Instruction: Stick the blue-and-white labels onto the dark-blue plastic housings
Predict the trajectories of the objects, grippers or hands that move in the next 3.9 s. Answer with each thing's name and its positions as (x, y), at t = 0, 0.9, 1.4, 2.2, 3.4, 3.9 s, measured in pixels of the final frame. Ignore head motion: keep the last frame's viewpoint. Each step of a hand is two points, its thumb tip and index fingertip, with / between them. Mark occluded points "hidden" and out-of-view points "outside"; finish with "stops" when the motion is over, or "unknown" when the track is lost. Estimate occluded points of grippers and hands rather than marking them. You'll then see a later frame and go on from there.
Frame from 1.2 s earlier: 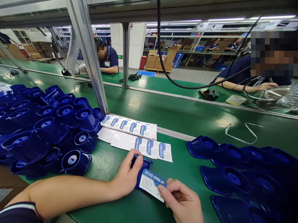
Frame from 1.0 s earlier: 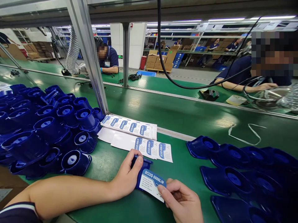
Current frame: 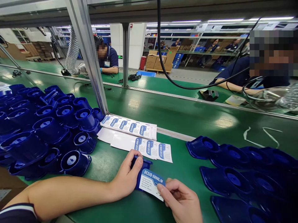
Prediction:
dark-blue plastic housing: (142, 174) (142, 175) (143, 173) (151, 183) (154, 184) (150, 166)
blue-and-white label: (152, 184) (152, 183) (151, 181) (154, 187) (156, 191) (158, 169)
left hand: (141, 157)/(143, 162) (141, 157)/(142, 161) (139, 155)/(141, 159) (143, 164)/(146, 165) (148, 169)/(150, 168) (141, 160)/(138, 157)
right hand: (158, 185)/(164, 197) (157, 182)/(163, 193) (165, 177)/(167, 196) (144, 189)/(150, 164) (144, 199)/(154, 169) (149, 190)/(157, 164)

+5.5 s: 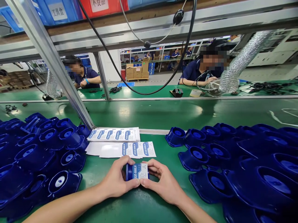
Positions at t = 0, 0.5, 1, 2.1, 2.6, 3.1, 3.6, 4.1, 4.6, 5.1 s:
dark-blue plastic housing: (137, 172) (136, 174) (136, 175) (136, 179) (138, 185) (138, 185) (138, 186) (139, 189) (140, 191) (140, 192)
blue-and-white label: (140, 172) (139, 174) (140, 175) (140, 179) (143, 193) (142, 188) (142, 187) (141, 197) (143, 195) (144, 201)
left hand: (140, 182)/(134, 168) (138, 187)/(129, 168) (139, 189)/(130, 171) (140, 180)/(132, 169) (140, 178)/(138, 170) (127, 172)/(132, 163) (126, 173)/(133, 163) (132, 187)/(137, 170) (133, 187)/(135, 169) (133, 187)/(137, 173)
right hand: (140, 183)/(143, 170) (139, 185)/(142, 170) (141, 184)/(144, 174) (138, 193)/(143, 175) (141, 186)/(149, 180) (132, 209)/(131, 172) (130, 201)/(129, 174) (132, 183)/(137, 187) (135, 214)/(130, 180) (136, 190)/(137, 189)

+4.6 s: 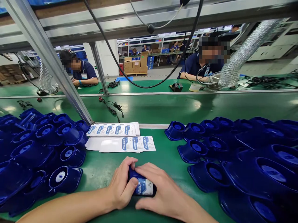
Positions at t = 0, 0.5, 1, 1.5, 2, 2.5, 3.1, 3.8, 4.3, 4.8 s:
dark-blue plastic housing: (141, 183) (141, 184) (142, 184) (142, 183) (143, 169) (139, 164) (143, 164) (137, 169) stops
blue-and-white label: (145, 187) (146, 192) (146, 191) (144, 190) (144, 173) (138, 171) (141, 165) (135, 174) stops
left hand: (135, 179)/(136, 162) (135, 180)/(138, 166) (134, 178)/(137, 165) (133, 175)/(136, 161) (123, 151)/(128, 144) (136, 165)/(134, 151) (142, 172)/(137, 148) (138, 165)/(138, 153) (142, 173)/(140, 156) (137, 166)/(134, 148)
right hand: (137, 205)/(131, 173) (138, 183)/(138, 182) (143, 182)/(143, 184) (146, 171)/(139, 163) (147, 156)/(139, 154) (149, 158)/(144, 144) (152, 154)/(147, 143) (142, 164)/(140, 151) stops

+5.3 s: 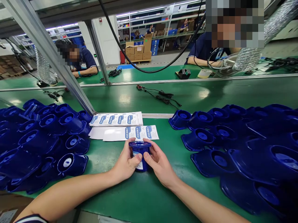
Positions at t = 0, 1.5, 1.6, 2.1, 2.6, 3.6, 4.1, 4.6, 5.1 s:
dark-blue plastic housing: (140, 156) (143, 160) (144, 160) (142, 161) (148, 171) (147, 175) stops
blue-and-white label: (138, 160) (143, 164) (143, 164) (141, 166) hidden hidden hidden hidden hidden
white label backing sheet: (124, 133) (124, 133) (124, 133) (124, 133) (124, 133) (124, 133) (126, 141) (124, 145) (123, 145)
left hand: (141, 153)/(136, 140) (140, 173)/(139, 146) (142, 175)/(139, 147) (143, 184)/(135, 146) (133, 152)/(139, 152) (124, 142)/(130, 133) (124, 144)/(131, 132) (121, 139)/(127, 128) (120, 137)/(123, 128)
right hand: (144, 151)/(143, 140) (147, 156)/(142, 142) (148, 156)/(143, 143) (150, 176)/(144, 147) (149, 193)/(139, 165) (149, 143)/(147, 133) (134, 136)/(130, 136) (131, 139)/(132, 140) (130, 142)/(127, 138)

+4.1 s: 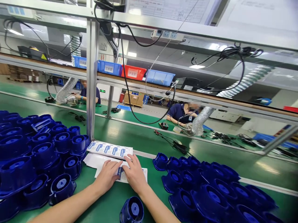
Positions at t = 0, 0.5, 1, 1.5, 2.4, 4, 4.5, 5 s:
dark-blue plastic housing: (132, 211) (132, 211) (132, 211) (132, 211) (132, 211) (132, 211) (137, 187) (141, 169)
blue-and-white label: (121, 173) (121, 173) (121, 173) (122, 177) (165, 158) hidden (148, 156) (149, 158)
white label backing sheet: (116, 172) (114, 176) (114, 175) (115, 178) (115, 170) (111, 163) stops
left hand: (114, 174)/(124, 163) (113, 168)/(121, 159) (115, 166)/(118, 158) (116, 167)/(120, 159) (108, 162)/(116, 160) (117, 163)/(123, 168) (117, 162)/(121, 164) (115, 161)/(120, 164)
right hand: (126, 167)/(122, 166) (123, 170)/(123, 172) (122, 173)/(121, 167) (121, 174)/(119, 169) (170, 180)/(169, 163) (139, 177)/(141, 168) (146, 174)/(150, 163) unknown

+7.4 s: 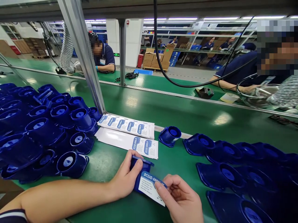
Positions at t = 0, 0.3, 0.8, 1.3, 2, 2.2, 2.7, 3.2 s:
right hand: (155, 184)/(162, 192) (156, 185)/(162, 192) (162, 183)/(169, 191) (157, 184)/(163, 192) (156, 184)/(163, 192) (156, 184)/(162, 192) (156, 183)/(162, 191) (155, 180)/(162, 189)

